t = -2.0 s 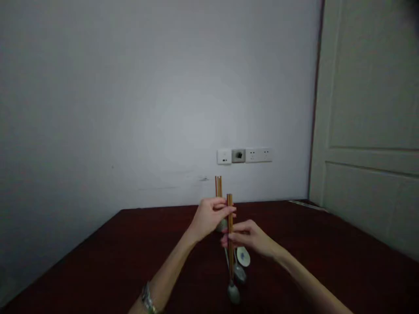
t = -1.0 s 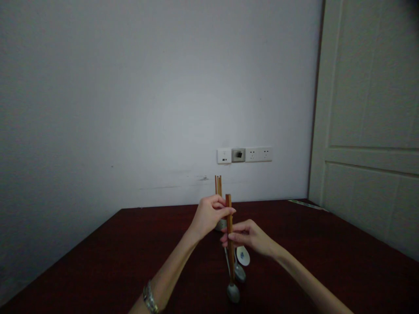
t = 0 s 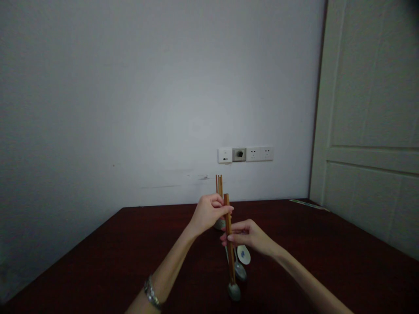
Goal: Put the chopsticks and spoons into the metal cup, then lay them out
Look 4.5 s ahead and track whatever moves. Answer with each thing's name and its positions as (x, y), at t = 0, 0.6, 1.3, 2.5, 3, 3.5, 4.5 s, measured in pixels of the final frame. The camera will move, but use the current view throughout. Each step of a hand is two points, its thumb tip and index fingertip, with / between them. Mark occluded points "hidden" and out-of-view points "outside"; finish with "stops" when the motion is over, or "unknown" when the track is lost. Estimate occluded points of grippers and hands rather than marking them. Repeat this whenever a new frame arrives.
pair of wooden chopsticks: (229, 237) (229, 238) (231, 210) (224, 190) (224, 195) (224, 198) (224, 199)
left hand: (234, 208)/(225, 209) (235, 208)/(226, 209) (206, 194)/(208, 203) (195, 215)/(196, 223) (195, 215)/(196, 223) stops
right hand: (230, 239)/(222, 237) (229, 237)/(223, 238) (232, 205)/(228, 206) (224, 186)/(223, 187) (223, 191)/(222, 193) (223, 197)/(222, 199) (232, 198)/(231, 201)

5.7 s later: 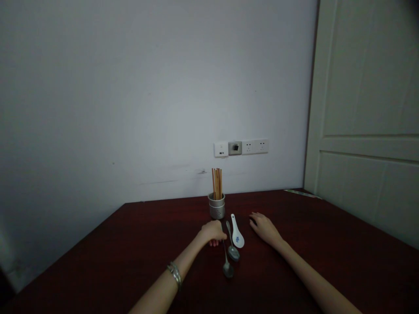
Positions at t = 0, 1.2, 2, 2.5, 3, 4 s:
long thin metal spoon: (225, 250) (221, 240) (227, 227) (226, 198) (214, 199) (215, 210)
left hand: (224, 239)/(221, 243) (222, 225)/(221, 231) (231, 216)/(227, 216) (247, 218)/(246, 214) (210, 197)/(214, 198) (218, 197)/(219, 201)
right hand: (251, 220)/(249, 216) (253, 212)/(251, 210) (235, 201)/(236, 204) (248, 189)/(248, 192) (238, 199)/(237, 200) (209, 237)/(213, 240)

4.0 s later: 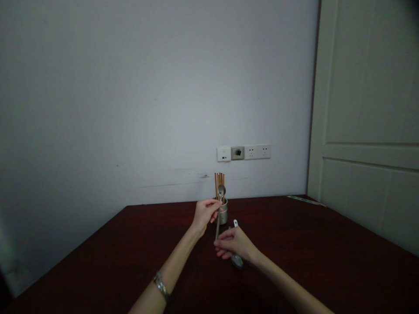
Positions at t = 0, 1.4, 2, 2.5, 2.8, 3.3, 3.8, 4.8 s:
long thin metal spoon: (219, 215) (214, 195) (215, 199) stops
left hand: (222, 202)/(222, 206) (214, 185)/(213, 188) (215, 190)/(214, 194) (215, 193)/(215, 196) (215, 194)/(215, 195) (215, 195)/(214, 197) (206, 194)/(206, 197) (234, 240)/(232, 247)
right hand: (213, 242)/(216, 245) (265, 214)/(264, 217) (264, 215)/(264, 217) (265, 216)/(264, 217) stops

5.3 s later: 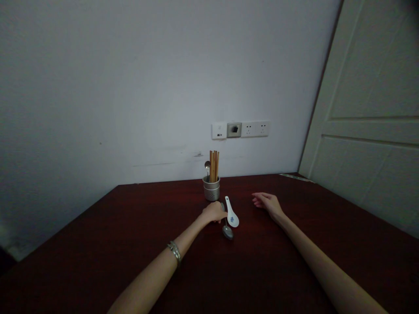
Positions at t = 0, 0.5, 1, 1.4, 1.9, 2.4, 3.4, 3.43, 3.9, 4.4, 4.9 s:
wide metal spoon: (225, 222) (220, 219) (218, 205) (223, 216) (225, 179) (213, 179) (218, 187) (217, 186) (217, 188) (216, 164) (212, 171)
left hand: (225, 216)/(221, 222) (223, 213)/(220, 218) (224, 199)/(215, 204) (230, 210)/(222, 213) (227, 189)/(228, 187) (212, 177)/(216, 180) (218, 182)/(222, 187) (218, 183)/(222, 187) (218, 184)/(222, 187) (198, 176)/(201, 179) (184, 185)/(189, 191)
right hand: (255, 195)/(253, 195) (254, 195)/(252, 196) (242, 187)/(239, 187) (231, 191)/(230, 189) (242, 183)/(241, 182) (228, 193)/(227, 192) (226, 176)/(225, 177) (227, 174)/(226, 175) (219, 162)/(219, 164) (222, 144)/(222, 147) (213, 152)/(215, 155)

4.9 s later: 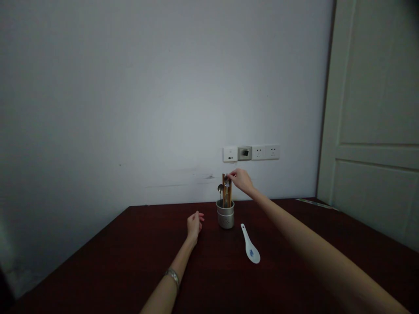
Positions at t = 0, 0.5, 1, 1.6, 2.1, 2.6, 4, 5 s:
wide metal spoon: (227, 195) (225, 205) (226, 205) (226, 201) stops
white ceramic soup spoon: (250, 246) (250, 246) (250, 246) (250, 246) (250, 246) (250, 246) (250, 244) (241, 227)
left hand: (198, 210)/(203, 216) (199, 211)/(203, 217) (199, 211)/(204, 217) (199, 212)/(204, 217) (200, 212)/(204, 218) (195, 212)/(199, 216) (249, 230)/(244, 238) (243, 214)/(234, 219)
right hand: (228, 175)/(229, 178) (226, 189)/(225, 191) (227, 190)/(226, 192) (237, 185)/(236, 182) (275, 226)/(274, 217) (276, 235)/(275, 227) stops

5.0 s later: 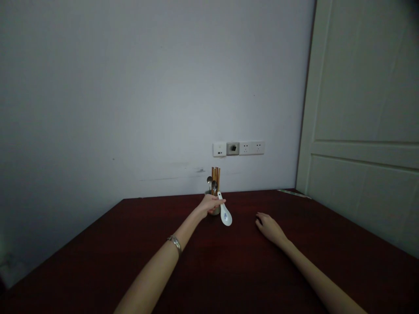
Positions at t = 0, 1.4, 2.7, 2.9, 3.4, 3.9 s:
white ceramic soup spoon: (224, 211) (218, 194) (214, 183) (214, 190) (213, 195) (213, 195)
left hand: (227, 200)/(219, 205) (211, 190)/(212, 194) (217, 220)/(217, 226) stops
right hand: (257, 221)/(256, 215) (229, 194)/(229, 196) (213, 173)/(213, 174) (213, 180)/(212, 182) (214, 191)/(214, 192) (216, 190)/(215, 189)

